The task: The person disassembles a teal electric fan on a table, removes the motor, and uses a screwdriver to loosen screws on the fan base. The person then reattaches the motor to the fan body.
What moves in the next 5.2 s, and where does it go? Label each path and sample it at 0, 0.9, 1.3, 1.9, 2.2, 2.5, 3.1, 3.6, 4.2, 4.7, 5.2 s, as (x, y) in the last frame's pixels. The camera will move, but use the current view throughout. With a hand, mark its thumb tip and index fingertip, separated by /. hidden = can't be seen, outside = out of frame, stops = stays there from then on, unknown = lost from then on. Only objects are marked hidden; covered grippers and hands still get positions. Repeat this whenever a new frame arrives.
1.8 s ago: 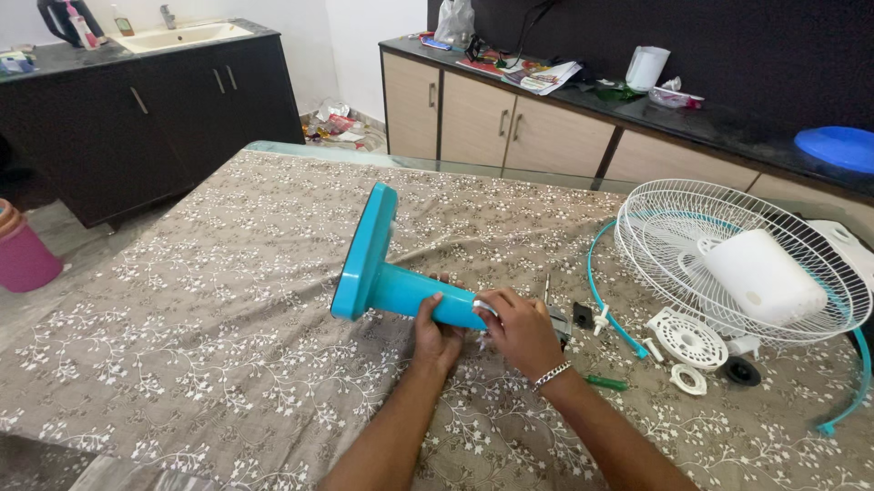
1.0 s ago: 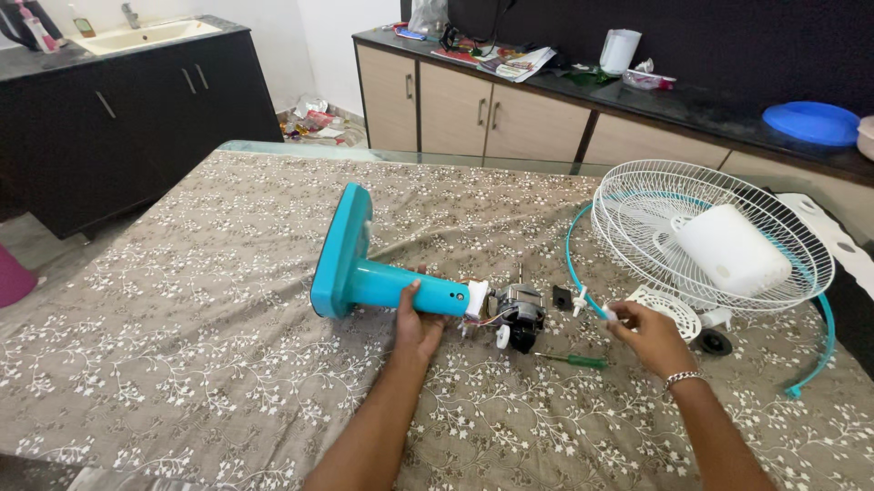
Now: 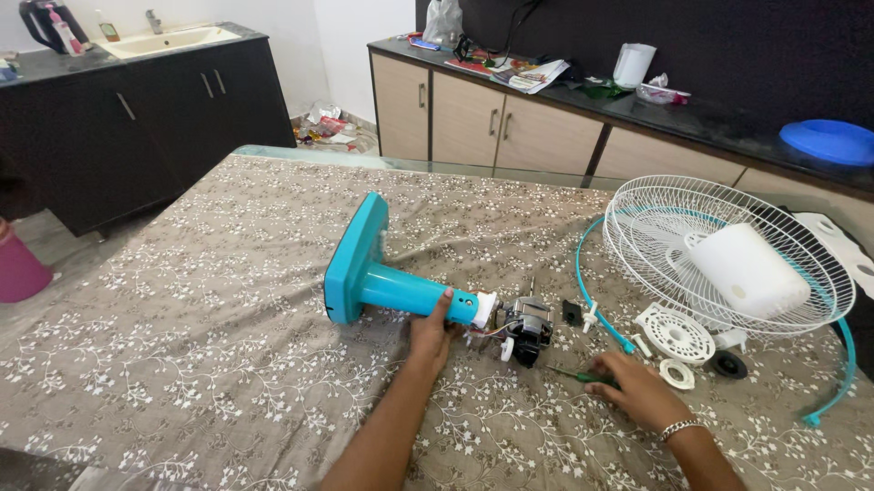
teal fan stand with motor: (402, 291) (402, 277) (403, 275) (396, 261) (392, 255) (395, 262) (400, 275) stops
green-handled screwdriver: (587, 376) (576, 281) (578, 279) (578, 299) (562, 350) (511, 427) (536, 429) (529, 418) (506, 298) (503, 308) (500, 304)
left hand: (449, 292)/(441, 293) (437, 292)/(444, 285) (429, 289)/(435, 280) (416, 254)/(431, 254) (408, 255)/(425, 254) (416, 268)/(436, 265) (442, 278)/(433, 266) (445, 280)/(441, 270) (451, 293)/(452, 281) (454, 290)/(446, 286) (455, 291)/(446, 289)
right hand: (584, 389)/(593, 375) (556, 282)/(552, 288) (554, 274)/(568, 281) (549, 283)/(564, 300) (535, 320)/(553, 341) (508, 391)/(524, 391) (531, 389)/(540, 389) (517, 411)/(533, 391) (498, 308)/(500, 295) (496, 314)/(502, 303) (491, 308)/(494, 296)

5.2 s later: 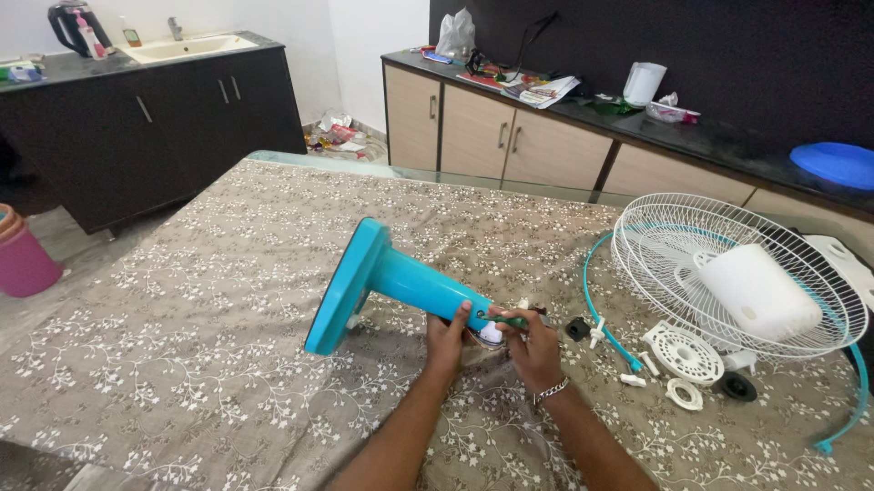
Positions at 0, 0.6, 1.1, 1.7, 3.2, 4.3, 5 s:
right hand: (501, 324)/(504, 312) (502, 325)/(508, 313) (490, 324)/(494, 309) (487, 325)/(485, 315) (498, 342)/(491, 332) (482, 328)/(482, 313) (487, 329)/(486, 312)

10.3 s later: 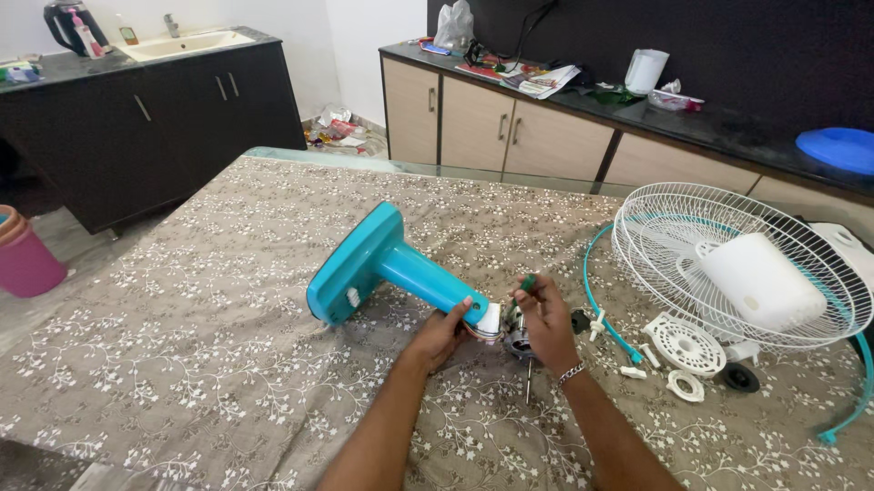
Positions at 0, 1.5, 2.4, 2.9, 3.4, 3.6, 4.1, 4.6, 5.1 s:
green-handled screwdriver: (526, 286) (488, 309) (471, 308) (469, 300) (504, 285) (518, 283) (500, 318) (491, 321) (537, 299)
small metal screw: hidden hidden hidden hidden hidden (446, 312) (465, 295) (463, 287) (501, 292)
left hand: (469, 299)/(474, 303) (469, 300)/(472, 303) (467, 300)/(475, 307) (461, 305)/(470, 313) (435, 277)/(444, 308) (423, 268)/(447, 282) (431, 279)/(471, 281) (419, 282)/(474, 266) (492, 312)/(497, 280)
right hand: (520, 293)/(519, 282) (481, 317)/(483, 297) (485, 308)/(484, 300) (478, 304)/(484, 294) (495, 286)/(496, 282) (499, 281)/(496, 288) (482, 323)/(490, 313) (491, 327)/(484, 309) (511, 296)/(509, 291)

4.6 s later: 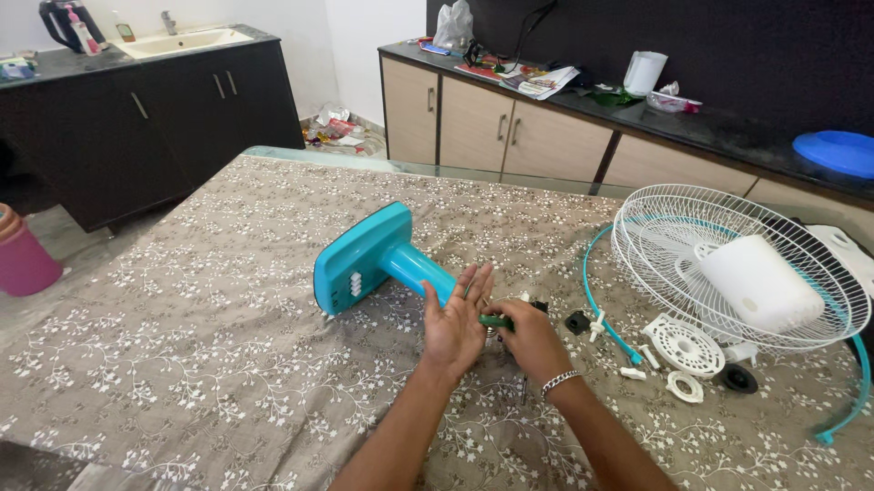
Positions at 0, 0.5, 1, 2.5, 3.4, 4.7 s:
green-handled screwdriver: (494, 322) (540, 300) (525, 319) (522, 328) (515, 332) (515, 336)
small metal screw: (466, 288) (504, 292) (498, 305) (494, 306) stops
left hand: (422, 283)/(477, 266) (495, 313)/(501, 281) (495, 316)/(495, 303) (487, 311)/(485, 301) (491, 313)/(487, 303) (488, 319)/(482, 296)
right hand: (495, 328)/(487, 309) (514, 296)/(512, 291) (503, 314)/(508, 302) (516, 324)/(501, 304) (513, 327)/(503, 304) (517, 333)/(508, 316)

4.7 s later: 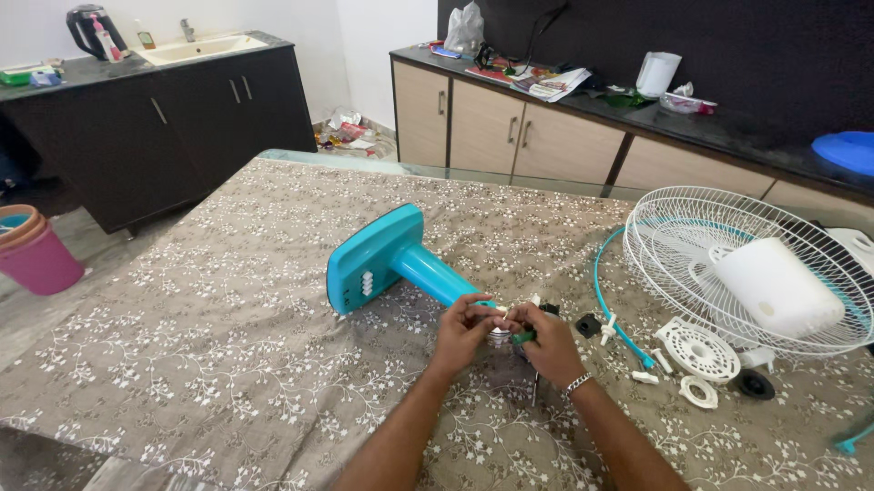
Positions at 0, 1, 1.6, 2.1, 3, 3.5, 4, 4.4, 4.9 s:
right hand: (524, 334)/(515, 316) (509, 324)/(508, 317) (517, 319)/(516, 317) (516, 321)/(514, 319) (513, 321)/(513, 318) (519, 317)/(518, 316) (511, 320)/(529, 302) stops

